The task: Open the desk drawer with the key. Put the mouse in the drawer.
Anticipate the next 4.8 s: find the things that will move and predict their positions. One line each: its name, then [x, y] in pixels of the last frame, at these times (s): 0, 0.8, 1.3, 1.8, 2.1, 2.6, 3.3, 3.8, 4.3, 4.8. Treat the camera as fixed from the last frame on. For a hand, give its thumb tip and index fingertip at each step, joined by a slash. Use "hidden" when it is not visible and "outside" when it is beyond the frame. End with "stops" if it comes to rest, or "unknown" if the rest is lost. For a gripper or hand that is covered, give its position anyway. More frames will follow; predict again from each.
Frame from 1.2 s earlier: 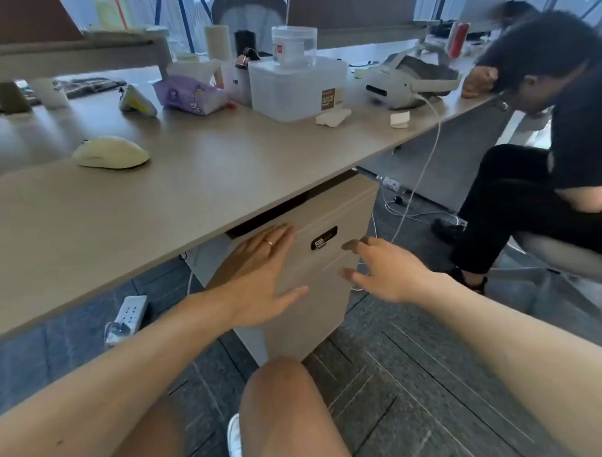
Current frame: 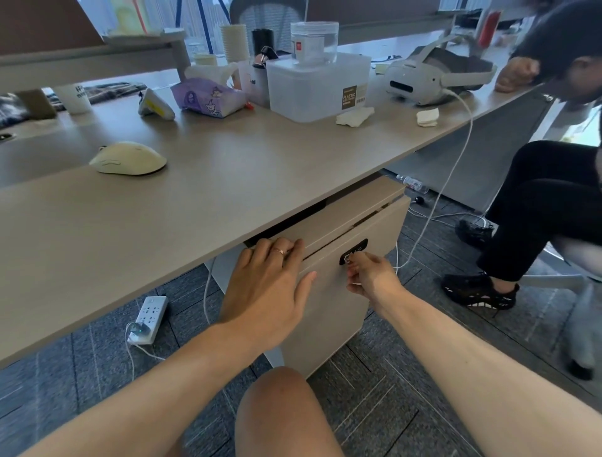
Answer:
beige desk drawer: [344, 271] [393, 313] [393, 312] [383, 304] stops
cream computer mouse: [128, 158] [128, 158] [128, 158] [128, 158] [128, 158] [128, 158] [106, 153] [220, 168] [385, 223] [382, 252]
small metal drawer key: [349, 258] [456, 344] [462, 349] [467, 352] [454, 345] stops
left hand: [310, 269]/[296, 246] [337, 313]/[302, 237] [337, 314]/[303, 238] [338, 313]/[308, 239] [311, 229]/[290, 177] [49, 224]/[37, 200] [51, 219]/[42, 192] [159, 255]/[156, 208] [324, 308]/[330, 249] [349, 324]/[327, 259]
right hand: [351, 257]/[349, 264] [461, 341]/[450, 353] [465, 345]/[457, 359] [466, 355]/[469, 380] [422, 253]/[437, 267] [149, 188]/[169, 166] [97, 167]/[92, 145] [222, 187]/[209, 155] [378, 236]/[367, 198] [376, 259]/[384, 250]

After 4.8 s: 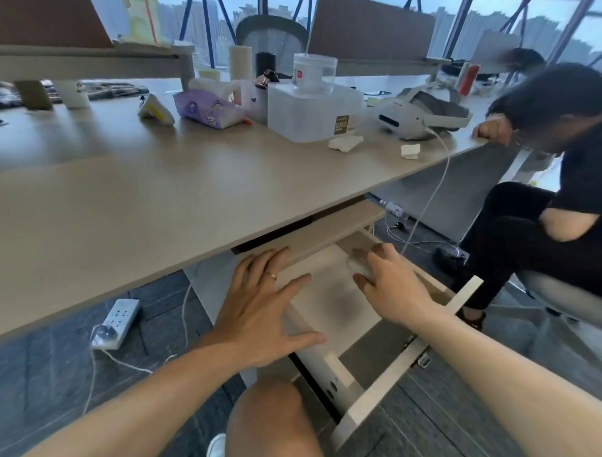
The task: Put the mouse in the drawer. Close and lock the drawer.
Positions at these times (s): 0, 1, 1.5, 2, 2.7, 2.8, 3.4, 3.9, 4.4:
beige desk drawer: [372, 335] [372, 335] [372, 335] [372, 335] [362, 316] [354, 311] [342, 284] [322, 280] [318, 279]
cream computer mouse: [361, 269] [346, 295] [347, 299] [351, 291] [351, 291] [351, 291] [351, 291] hidden hidden
small metal drawer key: [424, 360] [424, 360] [424, 360] [424, 360] [424, 360] [424, 360] [424, 360] [309, 267] [308, 265]
left hand: [326, 334]/[310, 272] [322, 332]/[304, 289] [322, 331]/[305, 289] [323, 330]/[307, 285] [341, 327]/[287, 246] [339, 328]/[288, 246] [295, 297]/[284, 253] [257, 295]/[281, 259] [256, 293]/[282, 261]
right hand: [355, 276]/[363, 268] [342, 304]/[341, 282] [356, 314]/[339, 279] [360, 282]/[365, 250] [414, 295]/[419, 291] [402, 285]/[412, 283] [350, 256]/[356, 253] [319, 263]/[334, 249] [317, 263]/[323, 246]

